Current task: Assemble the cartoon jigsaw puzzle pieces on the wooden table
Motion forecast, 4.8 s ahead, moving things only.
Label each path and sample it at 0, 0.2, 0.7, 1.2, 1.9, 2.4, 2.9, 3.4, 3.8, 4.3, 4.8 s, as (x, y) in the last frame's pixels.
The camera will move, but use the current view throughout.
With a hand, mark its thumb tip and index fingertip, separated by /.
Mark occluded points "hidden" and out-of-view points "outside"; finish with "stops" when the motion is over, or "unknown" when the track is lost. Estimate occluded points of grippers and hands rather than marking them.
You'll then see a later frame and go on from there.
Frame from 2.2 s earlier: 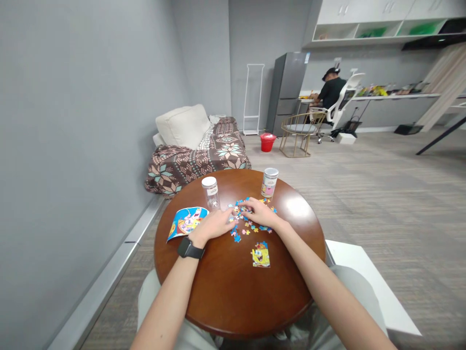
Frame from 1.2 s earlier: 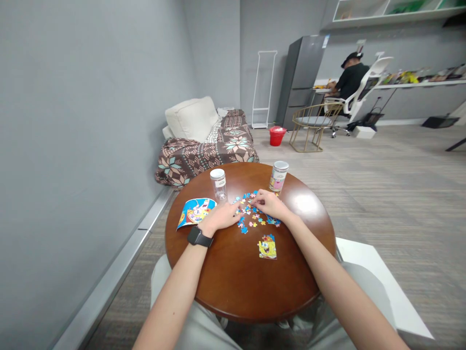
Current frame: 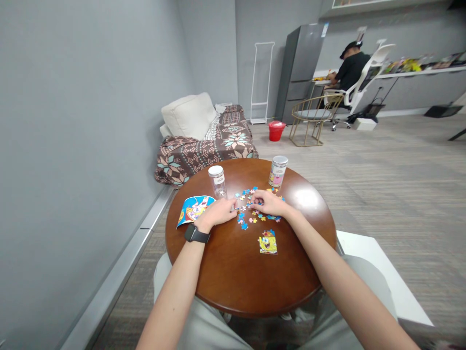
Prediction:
small jigsaw puzzle piece: hidden hidden hidden hidden hidden hidden (257, 196) (257, 196) (265, 187) (286, 171) (267, 181)
right hand: (251, 207)/(252, 206) (253, 202)/(253, 206) (255, 202)/(254, 207) (251, 206)/(253, 206) (252, 198)/(250, 202) (256, 195)/(254, 199) (257, 198)/(257, 198) (259, 196)/(258, 196) (266, 184)/(265, 187) (284, 170)/(282, 173) (268, 180)/(264, 178)

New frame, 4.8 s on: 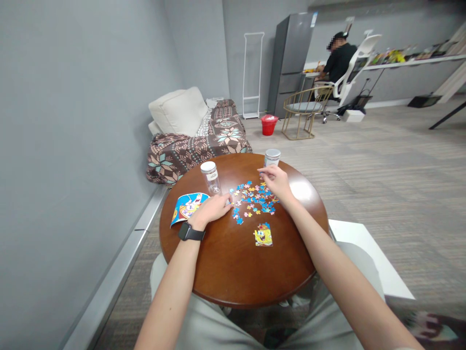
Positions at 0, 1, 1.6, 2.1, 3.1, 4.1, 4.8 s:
left hand: (233, 205)/(230, 204) (233, 205)/(230, 205) (233, 205)/(230, 205) (233, 205)/(230, 205) (239, 216)/(231, 205) (234, 206)/(229, 205) (233, 205)/(230, 205)
right hand: (262, 174)/(257, 173) (253, 189)/(251, 186) (261, 181)/(259, 173) (256, 190)/(256, 184) (252, 192)/(250, 187) stops

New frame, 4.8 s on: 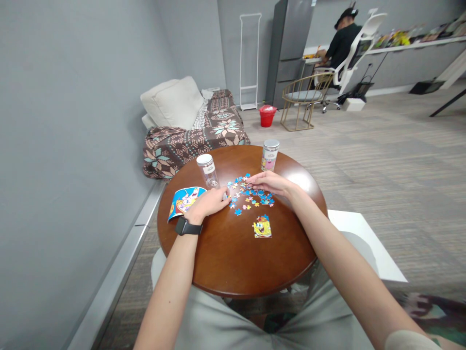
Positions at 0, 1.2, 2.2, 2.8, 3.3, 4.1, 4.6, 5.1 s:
right hand: (250, 184)/(247, 182) (245, 195)/(243, 191) (244, 192)/(242, 193) (258, 178)/(251, 176) (251, 182)/(246, 182) (259, 182)/(252, 179) (258, 185)/(254, 179) (258, 183)/(254, 175)

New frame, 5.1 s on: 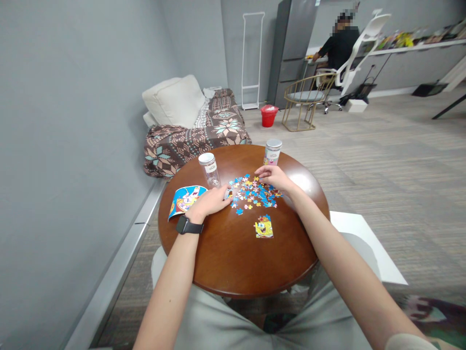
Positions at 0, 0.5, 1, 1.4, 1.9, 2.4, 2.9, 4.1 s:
right hand: (260, 183)/(256, 175) (256, 182)/(256, 175) (251, 188)/(251, 182) (251, 184)/(251, 182) (250, 183)/(252, 182) (253, 189)/(251, 181) (251, 181)/(250, 182) (251, 186)/(251, 182)

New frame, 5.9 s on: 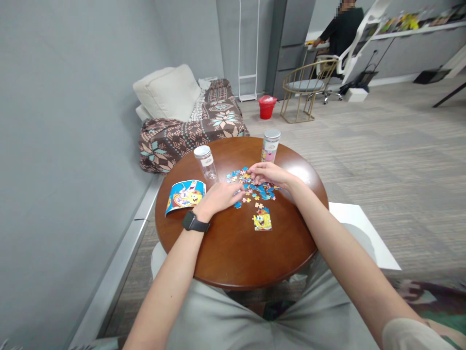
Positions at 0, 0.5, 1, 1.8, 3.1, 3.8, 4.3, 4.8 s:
small pink and yellow jigsaw piece: (258, 205) (259, 202) (231, 187) hidden hidden hidden hidden hidden
left hand: (242, 193)/(242, 193) (256, 202)/(256, 205) (232, 189)/(230, 193) (233, 194)/(229, 193) (228, 191)/(228, 193) stops
right hand: (249, 172)/(249, 173) (252, 165)/(252, 167) (260, 152)/(258, 169) (254, 188)/(248, 182) (250, 179)/(249, 175) (249, 177)/(248, 177) (248, 180)/(251, 177) (249, 171)/(248, 178)

